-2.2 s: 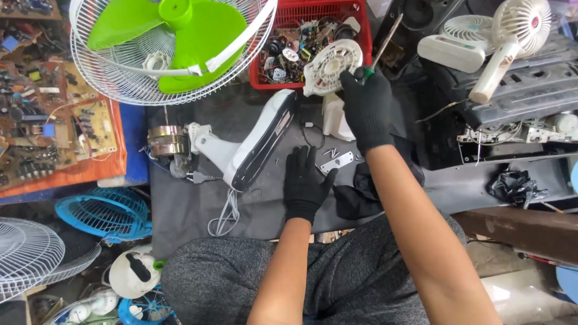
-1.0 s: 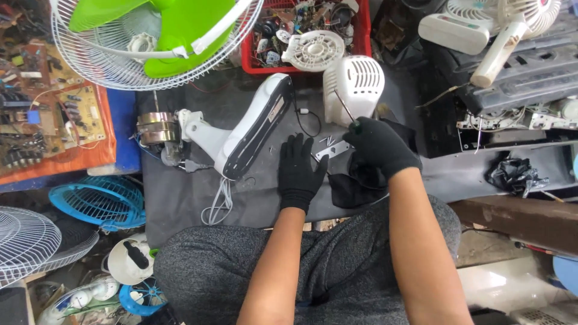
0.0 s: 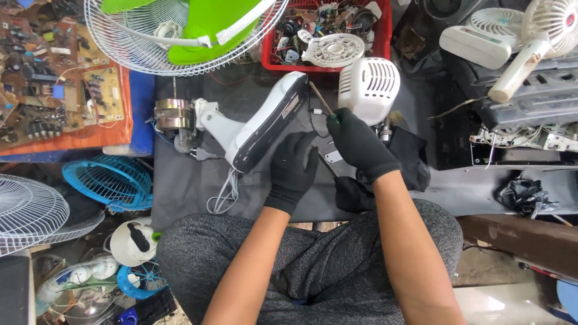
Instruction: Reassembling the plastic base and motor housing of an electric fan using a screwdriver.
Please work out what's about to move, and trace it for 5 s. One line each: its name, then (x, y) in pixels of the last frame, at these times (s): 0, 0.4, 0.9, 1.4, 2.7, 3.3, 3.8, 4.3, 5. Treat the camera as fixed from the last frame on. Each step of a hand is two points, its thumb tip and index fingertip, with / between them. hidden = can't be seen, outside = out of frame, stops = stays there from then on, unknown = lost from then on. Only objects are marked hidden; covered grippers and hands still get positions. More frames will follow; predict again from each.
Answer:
green-handled screwdriver: (330, 111) (328, 110) (327, 106) (326, 107) (319, 134) (327, 110) stops
left hand: (315, 146)/(313, 130) (286, 122)/(258, 104) (254, 129)/(261, 106) (252, 126)/(261, 99) (271, 136)/(258, 119) (273, 137)/(259, 126) (266, 132)/(249, 123) stops
right hand: (327, 120)/(335, 120) (330, 116)/(334, 113) (332, 110)/(334, 110) (331, 112)/(333, 111) (323, 133)/(326, 134) (331, 112)/(333, 110) stops

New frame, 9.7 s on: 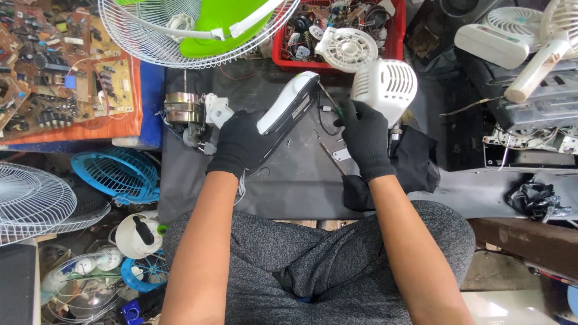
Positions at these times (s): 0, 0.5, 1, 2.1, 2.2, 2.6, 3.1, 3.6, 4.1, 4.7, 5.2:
right hand: (343, 104)/(341, 109) (346, 117)/(343, 106) (346, 117)/(345, 108) (348, 112)/(349, 107) (347, 111)/(349, 106) (345, 106)/(348, 105) (348, 106)/(347, 101) (347, 105)/(349, 98) (348, 104)/(351, 102) (344, 107)/(347, 102) (340, 109)/(347, 101)

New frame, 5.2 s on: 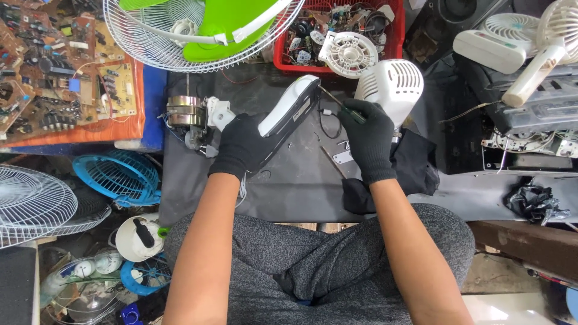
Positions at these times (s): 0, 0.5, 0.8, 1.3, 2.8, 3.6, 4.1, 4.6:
green-handled screwdriver: (343, 107) (342, 104) (341, 104) (342, 104) (304, 160) stops
right hand: (340, 111)/(347, 103) (344, 114)/(346, 103) (348, 102)/(346, 103) (346, 115)/(347, 104) (325, 98)/(327, 95) (321, 90)/(325, 92) (322, 95)/(325, 92) (311, 159)/(309, 152)

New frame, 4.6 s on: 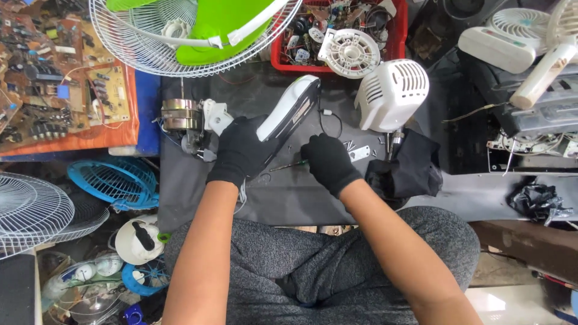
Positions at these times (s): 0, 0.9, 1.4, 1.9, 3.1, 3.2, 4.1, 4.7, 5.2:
green-handled screwdriver: (301, 162) (350, 119) (328, 114) (345, 110) (342, 110) (343, 111) (346, 108) stops
right hand: (310, 161)/(307, 154) (341, 124)/(346, 126) (334, 121)/(336, 123) (347, 112)/(346, 108) (347, 112)/(345, 111) (349, 110)/(346, 116) (349, 104)/(357, 112) (343, 106)/(349, 103) (346, 109)/(348, 103)

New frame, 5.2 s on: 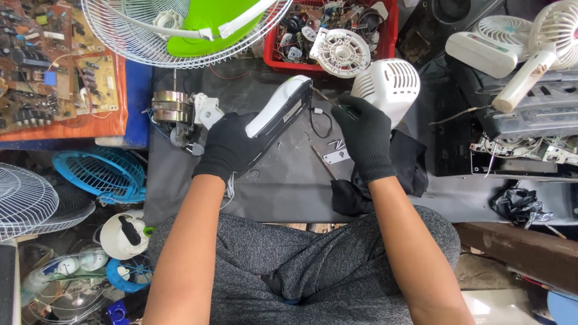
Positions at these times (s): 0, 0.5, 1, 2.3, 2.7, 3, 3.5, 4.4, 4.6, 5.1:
green-handled screwdriver: (336, 106) (336, 107) (331, 121) (308, 146) (298, 151) (298, 154) (296, 158) stops
left hand: (267, 136)/(256, 119) (270, 135)/(255, 122) (271, 135)/(255, 123) (259, 119)/(255, 130) stops
right hand: (337, 110)/(340, 103) (340, 115)/(340, 108) (333, 119)/(339, 119) (315, 141)/(319, 157) (304, 148)/(311, 168) (304, 151)/(309, 169) (302, 154)/(308, 175) (304, 153)/(308, 173) (304, 153)/(308, 173) (299, 156)/(303, 169)

